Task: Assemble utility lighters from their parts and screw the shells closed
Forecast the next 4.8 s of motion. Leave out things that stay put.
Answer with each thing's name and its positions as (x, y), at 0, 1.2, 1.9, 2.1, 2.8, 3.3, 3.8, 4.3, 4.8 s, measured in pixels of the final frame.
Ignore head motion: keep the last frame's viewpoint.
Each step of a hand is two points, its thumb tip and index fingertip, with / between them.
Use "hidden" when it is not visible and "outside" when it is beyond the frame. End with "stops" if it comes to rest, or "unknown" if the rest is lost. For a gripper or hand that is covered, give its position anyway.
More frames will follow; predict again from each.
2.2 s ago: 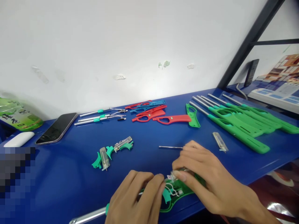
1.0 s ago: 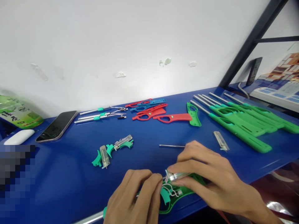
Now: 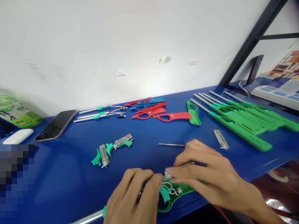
clear plastic fuel tank: (176, 173) (174, 177) (173, 176) (172, 177) (172, 175) (172, 176) stops
right hand: (178, 175)/(169, 174) (183, 171)/(174, 181) (177, 180)/(170, 174) (178, 178)/(170, 176) (178, 174)/(171, 175) (180, 174)/(171, 177) (183, 175)/(172, 180) stops

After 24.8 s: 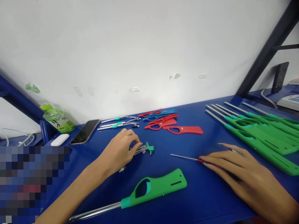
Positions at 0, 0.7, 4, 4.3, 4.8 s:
green utility lighter body with metal nozzle: (143, 194) (143, 194) (136, 193) stops
green lighter shell half: (158, 187) (158, 187) (180, 183) stops
red-handled screwdriver: (200, 160) (200, 160) (204, 168) (200, 164) (199, 158)
left hand: (141, 147)/(139, 144) (137, 148)/(135, 141) (176, 169)/(184, 174) (173, 170)/(182, 176) (174, 172)/(182, 177)
right hand: (215, 168)/(200, 162) (217, 168)/(200, 163) (206, 172)/(192, 157) (200, 165)/(186, 150) (198, 156)/(183, 142)

